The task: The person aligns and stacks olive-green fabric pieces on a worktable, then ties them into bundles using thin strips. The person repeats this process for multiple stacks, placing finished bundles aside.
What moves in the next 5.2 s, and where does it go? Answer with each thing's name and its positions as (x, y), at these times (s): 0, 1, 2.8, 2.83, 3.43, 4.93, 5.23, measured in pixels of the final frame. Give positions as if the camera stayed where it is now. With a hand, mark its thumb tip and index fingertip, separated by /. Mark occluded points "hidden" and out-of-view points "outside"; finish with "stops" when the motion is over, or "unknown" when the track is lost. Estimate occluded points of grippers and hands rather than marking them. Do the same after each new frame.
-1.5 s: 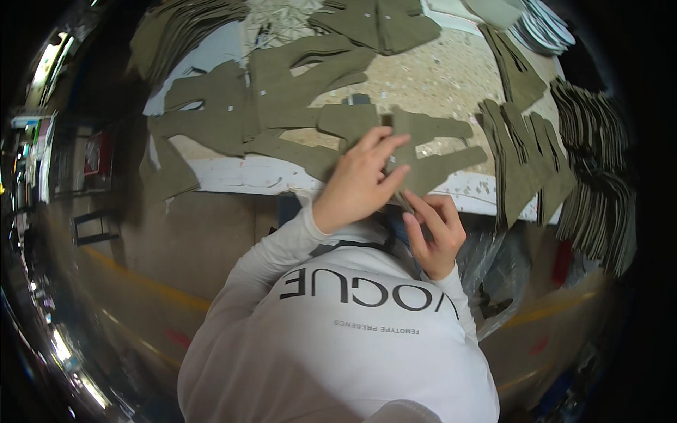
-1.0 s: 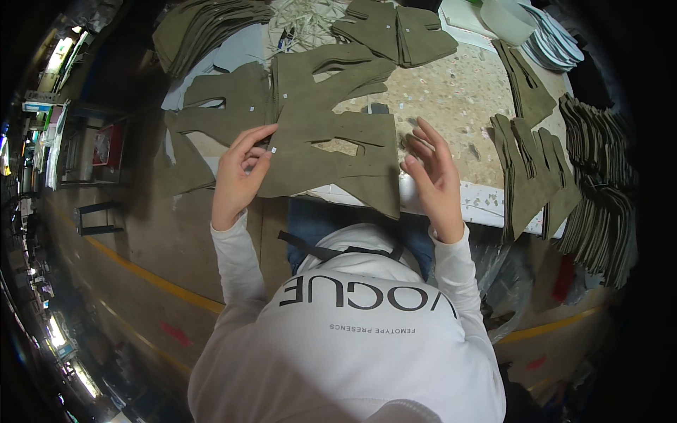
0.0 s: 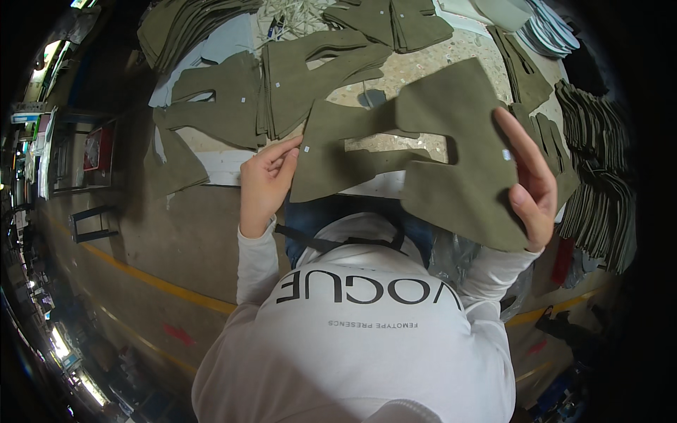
olive forked fabric pieces, layered pair: (330, 153) (364, 155) hidden hidden hidden hidden hidden
olive forked fabric pieces, layered pair: (474, 153) (525, 143) (177, 164) (178, 162) (172, 167) stops
large olive forked fabric piece: (295, 82) (295, 82) (295, 82) (295, 82) (294, 66) (530, 45) (442, 131)
left hand: (293, 152)/(298, 139) (336, 166)/(337, 133) (180, 178)/(161, 183) (181, 177)/(161, 183) (264, 140)/(244, 121) (249, 134)/(236, 122) (214, 108)/(206, 98)
right hand: (515, 198)/(495, 120) (523, 157)/(523, 107) (435, 119)/(427, 107) (434, 118)/(426, 106) (299, 120)/(286, 100) (550, 39)/(549, 28) (439, 167)/(432, 148)

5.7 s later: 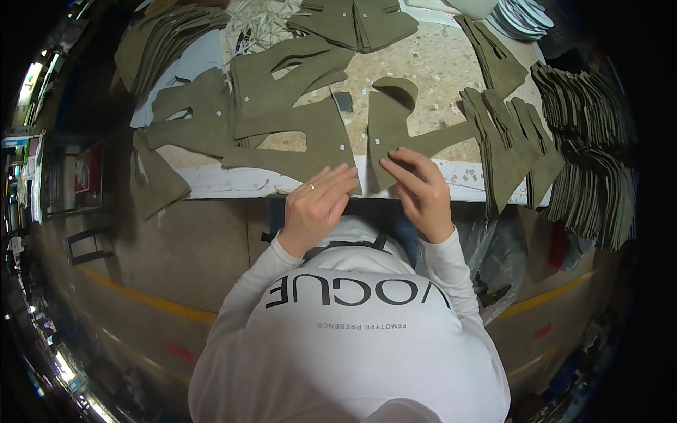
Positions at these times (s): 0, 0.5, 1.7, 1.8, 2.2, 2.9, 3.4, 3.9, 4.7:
large olive forked fabric piece: (391, 135) (375, 147) stops
large olive forked fabric piece: (320, 143) (327, 153) stops
small olive notched fabric piece: (383, 24) (383, 24) (383, 24) (383, 24) (383, 24) (381, 21) (496, 69) (390, 130) (380, 166)
small olive notched fabric piece: (328, 21) (328, 21) (328, 21) (328, 21) (328, 21) (330, 17) (251, 28) (320, 135) (329, 162)
left hand: (339, 191)/(352, 179) (352, 218)/(357, 201) (339, 210)/(347, 196) (336, 209)/(342, 192) (288, 27)/(280, 25) (305, 12)/(294, 6) (231, 17)/(222, 0) (303, 164)/(287, 126) (327, 197)/(319, 163)
right hand: (398, 185)/(386, 162) (378, 211)/(368, 185) (387, 209)/(378, 187) (391, 209)/(386, 184) (428, 10)/(426, 3) (401, 20)/(407, 7) (511, 51)/(514, 40) (415, 148)/(425, 115) (383, 197)/(395, 157)

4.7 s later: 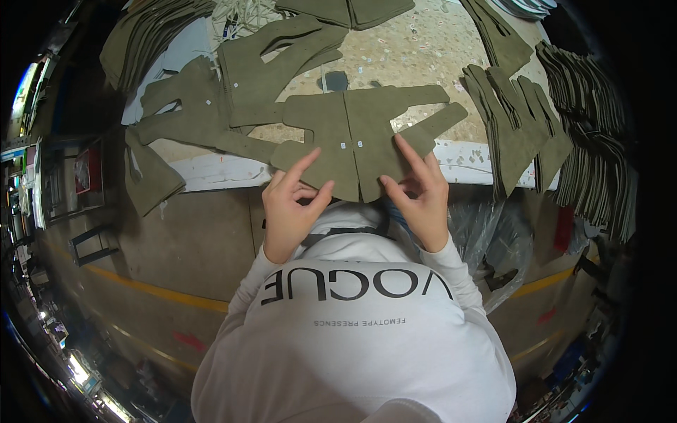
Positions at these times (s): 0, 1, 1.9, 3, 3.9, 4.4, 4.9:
large olive forked fabric piece: (383, 105) (322, 128) (315, 148) (336, 152) (392, 104) hidden hidden
large olive forked fabric piece: (264, 116) (264, 116) hidden (497, 118) (326, 151) (242, 177) (111, 163)
small olive notched fabric piece: (381, 148) (291, 149) (291, 144) (324, 144) hidden hidden hidden
small olive notched fabric piece: (326, 146) hidden (522, 147) (518, 101) hidden hidden hidden
left hand: (326, 182)/(315, 147) (273, 159)/(288, 115) (268, 153)/(261, 127) (304, 163)/(301, 128) (306, 158)/(290, 114) (236, 180)/(227, 131) (81, 170)/(55, 162)
right hand: (385, 180)/(396, 138) (380, 189)/(379, 169) (543, 167)/(536, 97) (528, 123)/(519, 70) (336, 128)/(315, 101) (381, 54)/(376, 43) (406, 47)/(398, 34)

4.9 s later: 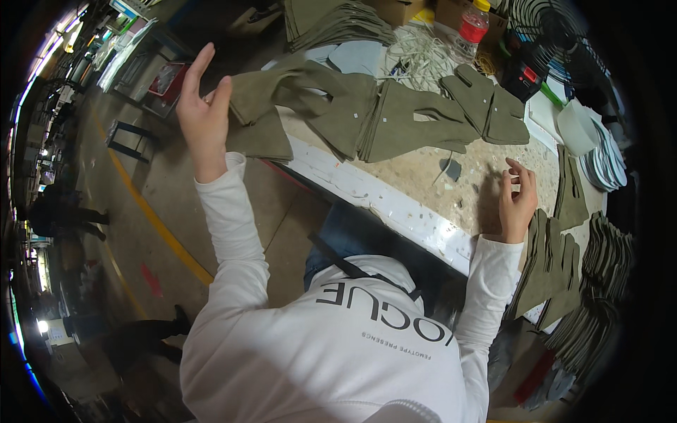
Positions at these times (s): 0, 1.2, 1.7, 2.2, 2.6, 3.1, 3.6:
large olive forked fabric piece: (257, 93) (397, 174) (337, 62) (254, 122) (261, 131) stops
left hand: (227, 74)/(209, 44) (380, 177)/(356, 131) (314, 50)/(305, 20) (250, 133)/(224, 130) (266, 148)/(236, 140) (260, 144)/(237, 125) (345, 157)/(346, 135)
right hand: (507, 172)/(507, 159) (400, 200)/(414, 161) (436, 196)/(439, 176) (434, 197)/(435, 180) (435, 199)/(435, 181) (459, 195)/(455, 181) (424, 148)/(416, 135)

